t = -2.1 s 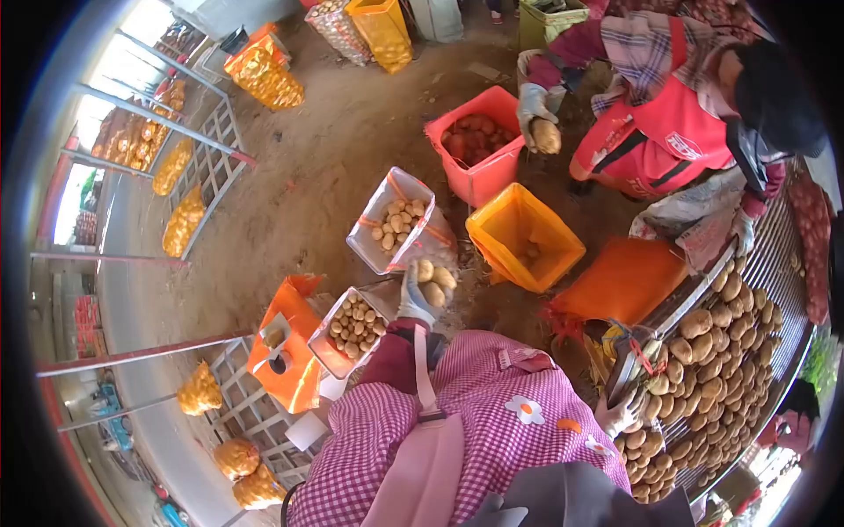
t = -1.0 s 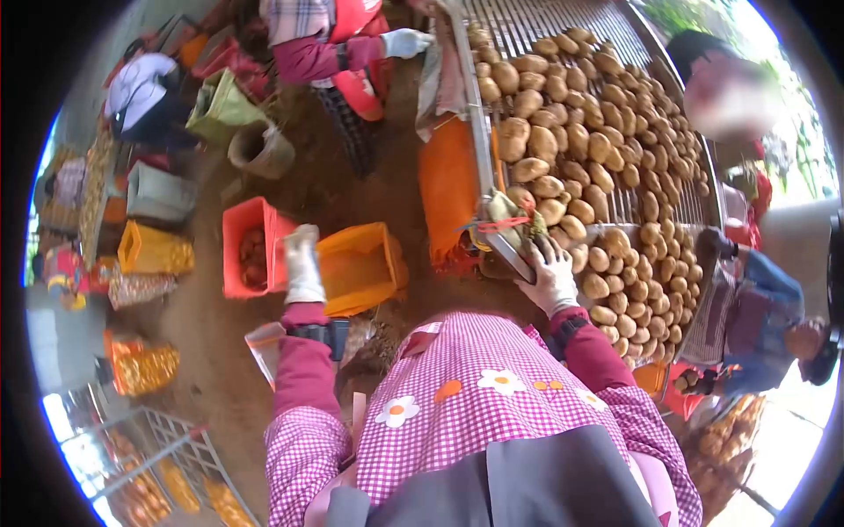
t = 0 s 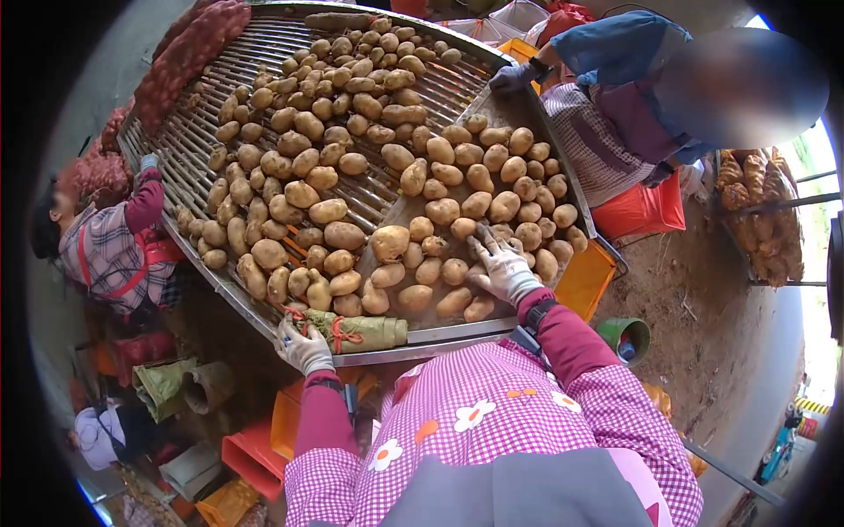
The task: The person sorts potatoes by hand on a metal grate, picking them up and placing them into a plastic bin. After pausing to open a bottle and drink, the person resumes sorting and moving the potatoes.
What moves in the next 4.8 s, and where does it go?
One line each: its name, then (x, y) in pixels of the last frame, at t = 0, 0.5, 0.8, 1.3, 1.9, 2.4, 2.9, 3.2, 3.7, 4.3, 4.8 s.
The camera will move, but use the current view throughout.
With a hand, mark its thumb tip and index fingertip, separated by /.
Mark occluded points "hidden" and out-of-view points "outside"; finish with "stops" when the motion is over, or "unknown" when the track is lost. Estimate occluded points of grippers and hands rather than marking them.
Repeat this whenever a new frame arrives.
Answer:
large knobby cracked potato: (390, 242) (390, 242) (390, 242) (390, 242) (409, 246) (435, 270) (454, 300) (455, 303) (441, 309) (433, 307) (428, 315)
left hand: (309, 324)/(285, 315) (308, 326)/(284, 315) (309, 326)/(285, 315) (310, 325)/(283, 318) (312, 326)/(284, 318) (458, 295)/(419, 255) (476, 327)/(438, 278) (477, 333)/(441, 280) (465, 328)/(433, 293) (453, 332)/(420, 287) (417, 329)/(411, 293)
right hand: (471, 277)/(472, 237) (461, 303)/(465, 264) (518, 246)/(537, 217) (464, 265)/(476, 231) (406, 255)/(410, 229) (445, 279)/(438, 249) (473, 276)/(460, 273) (487, 275)/(459, 270) (469, 291)/(447, 275) (456, 303)/(444, 275) (449, 325)/(432, 287)

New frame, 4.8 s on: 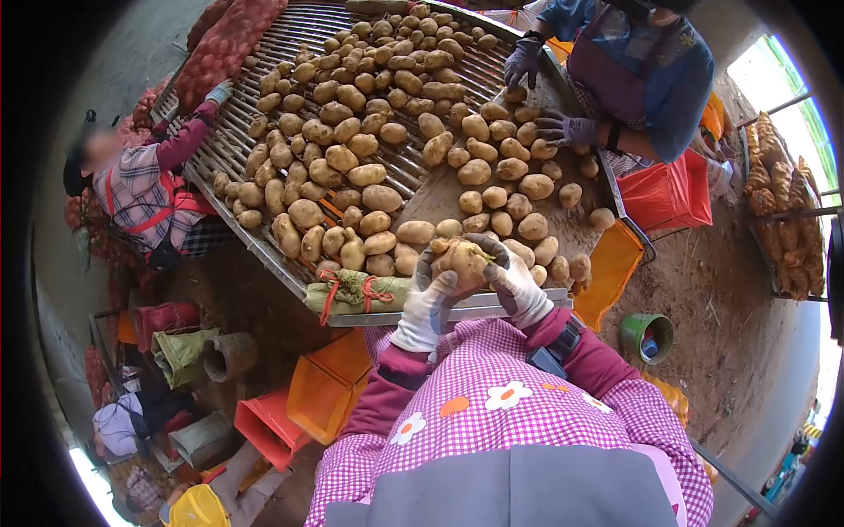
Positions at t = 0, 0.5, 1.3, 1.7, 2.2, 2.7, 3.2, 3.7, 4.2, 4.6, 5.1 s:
large knobby cracked potato: (462, 266) (491, 272) hidden hidden hidden hidden hidden hidden hidden hidden hidden
left hand: (451, 273)/(446, 243) (475, 270)/(475, 259) (396, 285)/(395, 277) (383, 293)/(366, 270) (388, 295)/(368, 271) (390, 296)/(368, 271) (421, 275)/(396, 244) (365, 217)/(336, 211) (320, 199)/(287, 202) (326, 224)/(293, 213) (273, 225)/(279, 216)
right hand: (482, 270)/(467, 238) (501, 279)/(485, 254) (644, 218)/(641, 216) (500, 266)/(516, 228) (513, 221)/(524, 195) (525, 261)/(524, 237) (503, 277)/(500, 257) (515, 287)/(515, 263) (517, 286)/(519, 266) stops

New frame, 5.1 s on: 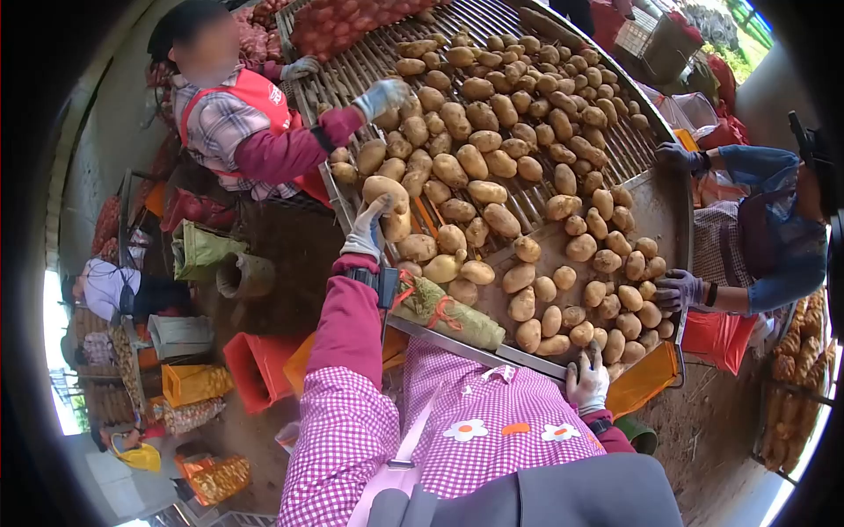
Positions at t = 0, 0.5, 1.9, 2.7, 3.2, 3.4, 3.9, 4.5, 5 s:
pair of large potatoes: (388, 204) (394, 282) hidden hidden hidden hidden hidden hidden hidden
oblong brown potato: hidden hidden hidden hidden hidden hidden (468, 208) (484, 217) (449, 239)
left hand: (379, 197)/(385, 190) (320, 297)/(366, 259) (519, 293)/(519, 277) (565, 323)/(572, 311) (454, 290)/(434, 257) (450, 282)/(431, 229) (535, 281)/(536, 237) (490, 222)/(475, 190) (420, 203)/(452, 215)
right hand: (571, 367)/(582, 353) (574, 363)/(581, 348) (578, 373)/(592, 351) (654, 315)/(660, 282) (598, 363)/(623, 331) (589, 363)/(609, 337) (595, 358)/(609, 336) stops

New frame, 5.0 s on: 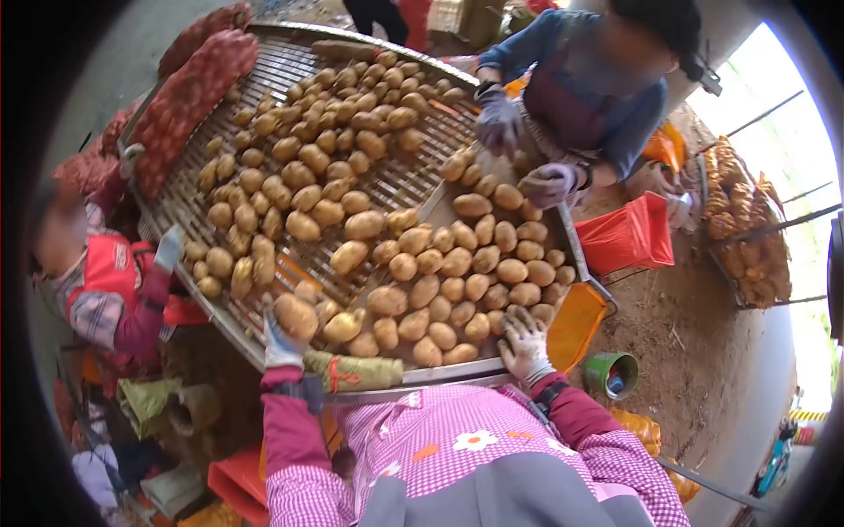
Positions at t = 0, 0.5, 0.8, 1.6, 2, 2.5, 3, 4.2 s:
left hand: (263, 295)/(297, 289) (356, 336)/(328, 310) (356, 340)/(339, 311) (342, 329)/(329, 311) (344, 329)/(329, 313) (339, 325)/(323, 312) (335, 324)/(321, 313) (346, 329)/(329, 317)
right hand: (503, 343)/(504, 320) (506, 346)/(507, 324) (509, 349)/(511, 327) (507, 362)/(515, 350) (507, 364)/(515, 357) (504, 365)/(507, 365) stops

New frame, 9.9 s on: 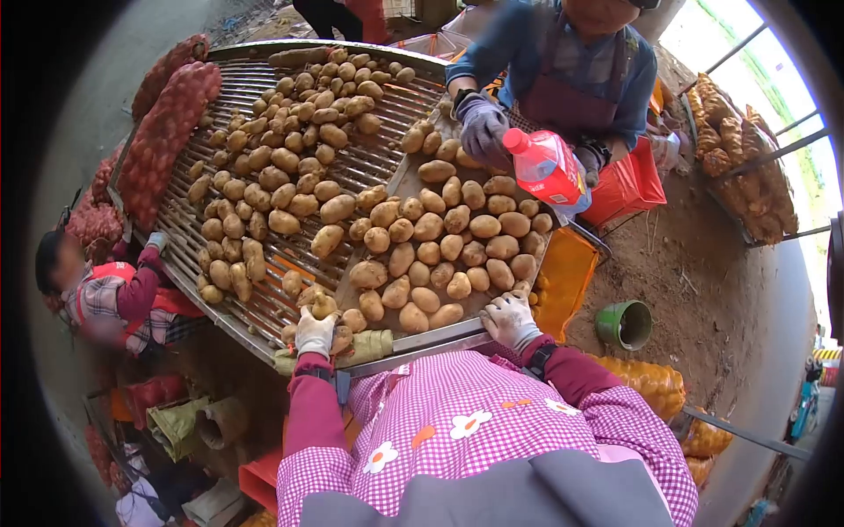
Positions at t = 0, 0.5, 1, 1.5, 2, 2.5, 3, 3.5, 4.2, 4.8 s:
right hand: (483, 316)/(490, 315) (484, 318)/(491, 315) (484, 320)/(491, 316) (485, 323)/(491, 318) (506, 165)/(563, 54) (418, 73)/outside (439, 239)/(454, 227) (490, 337)/(494, 331) (488, 325)/(488, 321) (485, 329)/(489, 324)

